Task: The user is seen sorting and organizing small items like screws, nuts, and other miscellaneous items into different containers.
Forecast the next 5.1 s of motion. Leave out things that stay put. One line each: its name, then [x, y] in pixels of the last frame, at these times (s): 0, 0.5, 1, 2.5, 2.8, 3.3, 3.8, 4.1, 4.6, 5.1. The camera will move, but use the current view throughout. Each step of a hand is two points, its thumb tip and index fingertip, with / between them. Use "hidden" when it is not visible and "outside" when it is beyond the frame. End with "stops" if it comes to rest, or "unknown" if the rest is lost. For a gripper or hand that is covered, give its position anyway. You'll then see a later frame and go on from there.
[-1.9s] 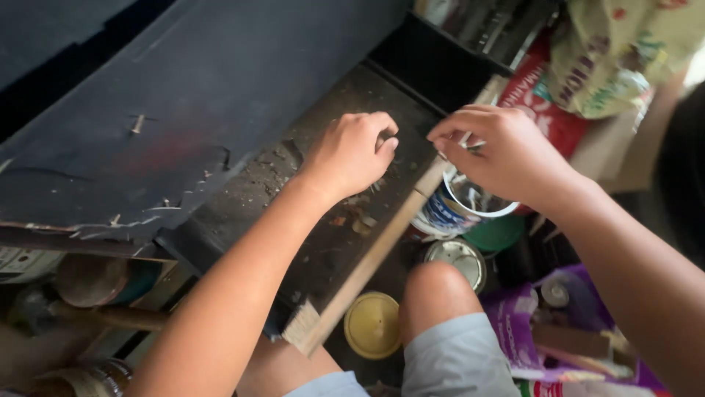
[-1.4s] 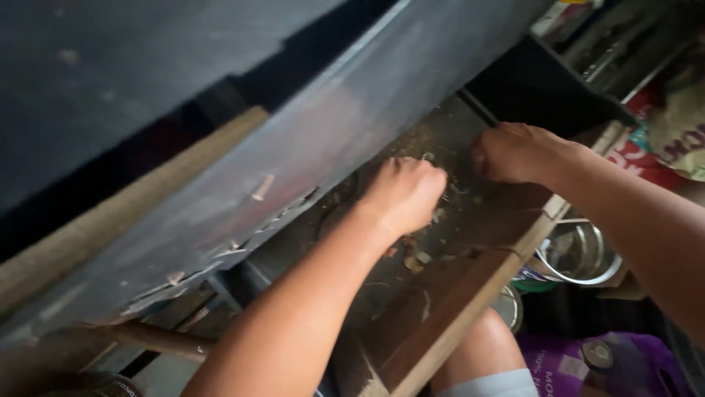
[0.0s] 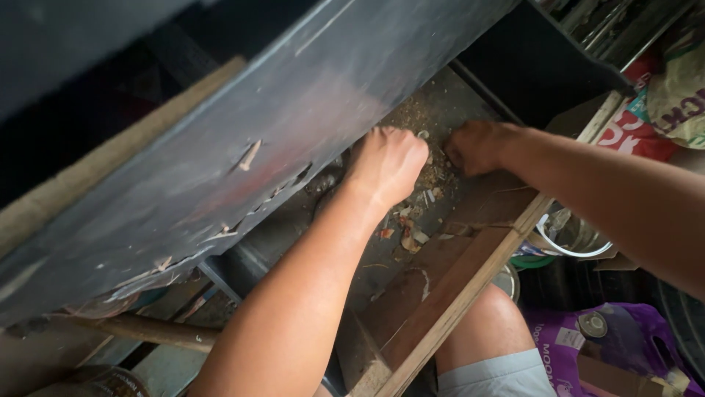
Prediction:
left hand: [396, 160]/[398, 163] [397, 160]/[398, 168] [448, 162]/[448, 150] [420, 198]/[417, 195] [421, 201]/[421, 199] [424, 201]/[419, 203] [404, 198]/[415, 194] [395, 161]/[404, 154] [385, 157]/[398, 151] [381, 147]/[387, 148]
right hand: [462, 166]/[458, 165] [460, 165]/[458, 161] [514, 151]/[517, 140] [445, 160]/[445, 155] [441, 161]/[442, 161] [439, 191]/[435, 176] [436, 192]/[437, 174] [432, 192]/[432, 170] [443, 109]/[439, 121] [439, 145]/[432, 138]

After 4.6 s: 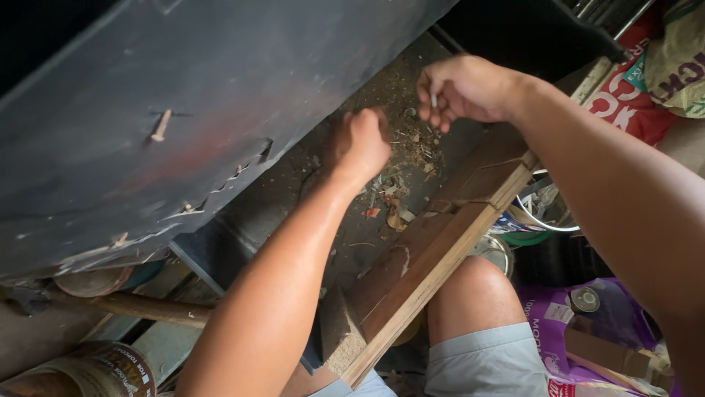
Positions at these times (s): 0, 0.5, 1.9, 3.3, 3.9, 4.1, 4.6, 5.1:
thin metal nail: [433, 100] hidden hidden hidden [416, 115] [420, 105] [596, 125] hidden
thin metal nail: hidden hidden hidden hidden [393, 130] [398, 123] [507, 121] hidden
left hand: [373, 139]/[387, 133] [373, 130]/[379, 131] [379, 126]/[390, 117] [371, 137]/[381, 144] [383, 133]/[387, 130] [392, 126]/[389, 125] [507, 113]/[488, 128] [609, 165]/[577, 161]
right hand: [430, 87]/[426, 101] [430, 126]/[424, 119] [425, 151]/[425, 133] [427, 121]/[427, 113] [430, 123]/[429, 113] [436, 114]/[433, 106] [643, 148]/[623, 135] [626, 201]/[609, 193]

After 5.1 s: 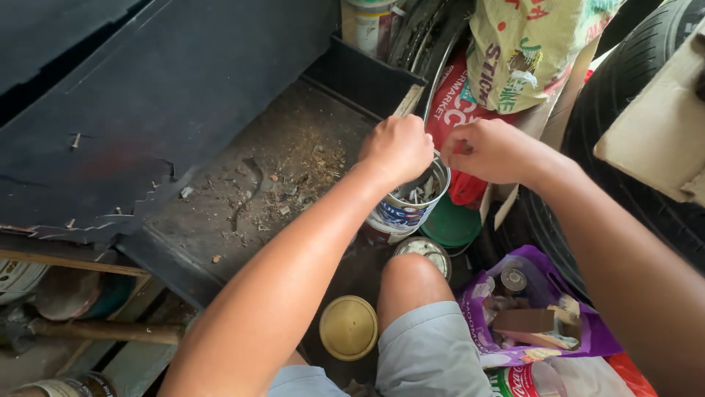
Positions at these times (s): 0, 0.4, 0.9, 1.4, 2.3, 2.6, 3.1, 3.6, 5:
small metal washer: [324, 140] [324, 140] [324, 140] [324, 140] [334, 132] [341, 124] [333, 122] stops
left hand: [429, 139]/[418, 142] [425, 132]/[417, 138] [319, 132]/[321, 134] [313, 143]/[320, 141] [334, 133]/[331, 128] [341, 128]/[342, 122] [334, 127]/[334, 125] [326, 129]/[328, 125] [330, 123]/[331, 124]
right hand: [453, 161]/[448, 160] [459, 146]/[431, 134] [361, 124]/[350, 117] [344, 117]/[348, 118] [355, 123]/[347, 120] [341, 132]/[342, 116] [340, 128]/[336, 117] [338, 117]/[338, 110] [344, 112]/[346, 107]

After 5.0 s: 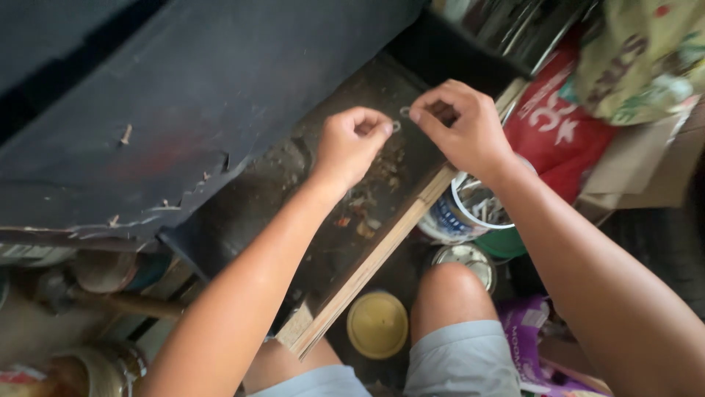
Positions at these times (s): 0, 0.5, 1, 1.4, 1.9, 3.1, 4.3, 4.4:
left hand: [392, 125]/[391, 126] [498, 168]/[493, 169] [433, 141]/[432, 139] [340, 164]/[343, 162] [334, 157]/[340, 156] [337, 147]/[343, 151] [367, 120]/[370, 133] [366, 118]/[369, 130]
right hand: [413, 117]/[416, 110] [531, 182]/[530, 171] [510, 163]/[504, 148] [403, 151]/[397, 146] [384, 158]/[388, 147] [388, 171]/[393, 146] [369, 110]/[367, 112] [368, 108]/[366, 110]

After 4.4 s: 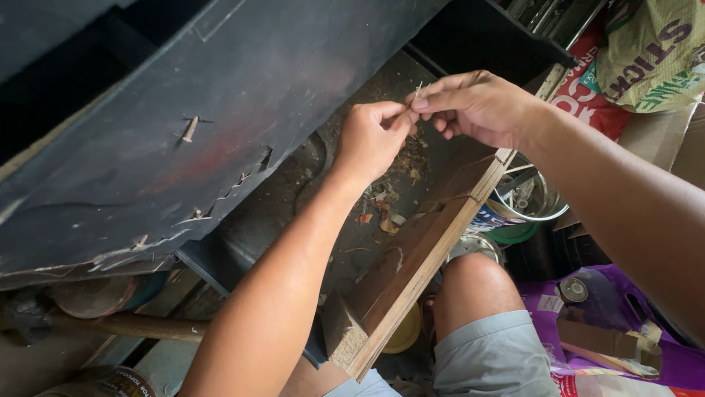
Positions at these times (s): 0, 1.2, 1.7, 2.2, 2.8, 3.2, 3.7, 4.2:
bunch of thin silver nails: [416, 96] hidden hidden hidden hidden [402, 128] [399, 116] [388, 111]
left hand: [416, 114]/[415, 127] [367, 140]/[367, 141] [354, 135]/[358, 141] [358, 132]/[359, 142] [364, 138]/[364, 142] [396, 140]/[396, 140] [393, 130]/[397, 129] [388, 127]/[395, 133]
right hand: [421, 103]/[415, 105] [422, 97]/[425, 99] [420, 141]/[409, 135] [411, 153]/[411, 145] [423, 135]/[415, 127] [424, 138]/[419, 136] [419, 131]/[413, 136] [408, 116]/[406, 121]

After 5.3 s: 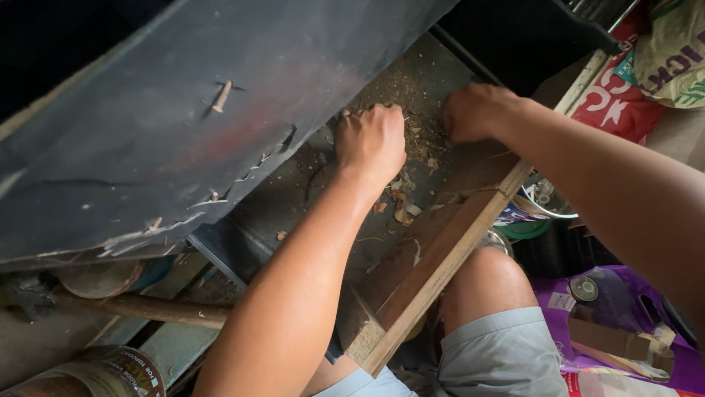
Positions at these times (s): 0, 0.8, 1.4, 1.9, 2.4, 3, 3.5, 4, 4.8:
bunch of thin silver nails: hidden hidden hidden [408, 100] [443, 93] [454, 99] [444, 100] [444, 102] hidden
bent rusty nail: hidden hidden hidden hidden [477, 120] [459, 146] [454, 144] [450, 142] [617, 155]
left hand: [382, 133]/[386, 123] [384, 121]/[383, 128] [385, 120]/[383, 130] [386, 116]/[388, 105] [439, 105]/[436, 119] [454, 114]/[450, 125] [442, 113]/[448, 124] [444, 118]/[449, 126] [585, 140]/[575, 140]
right hand: [451, 146]/[449, 133] [437, 145]/[441, 131] [434, 153]/[435, 137] [461, 137]/[463, 129] [485, 138]/[480, 138] [467, 164]/[469, 154] [474, 156]/[468, 151] [482, 149]/[464, 136] [639, 171]/[633, 152]

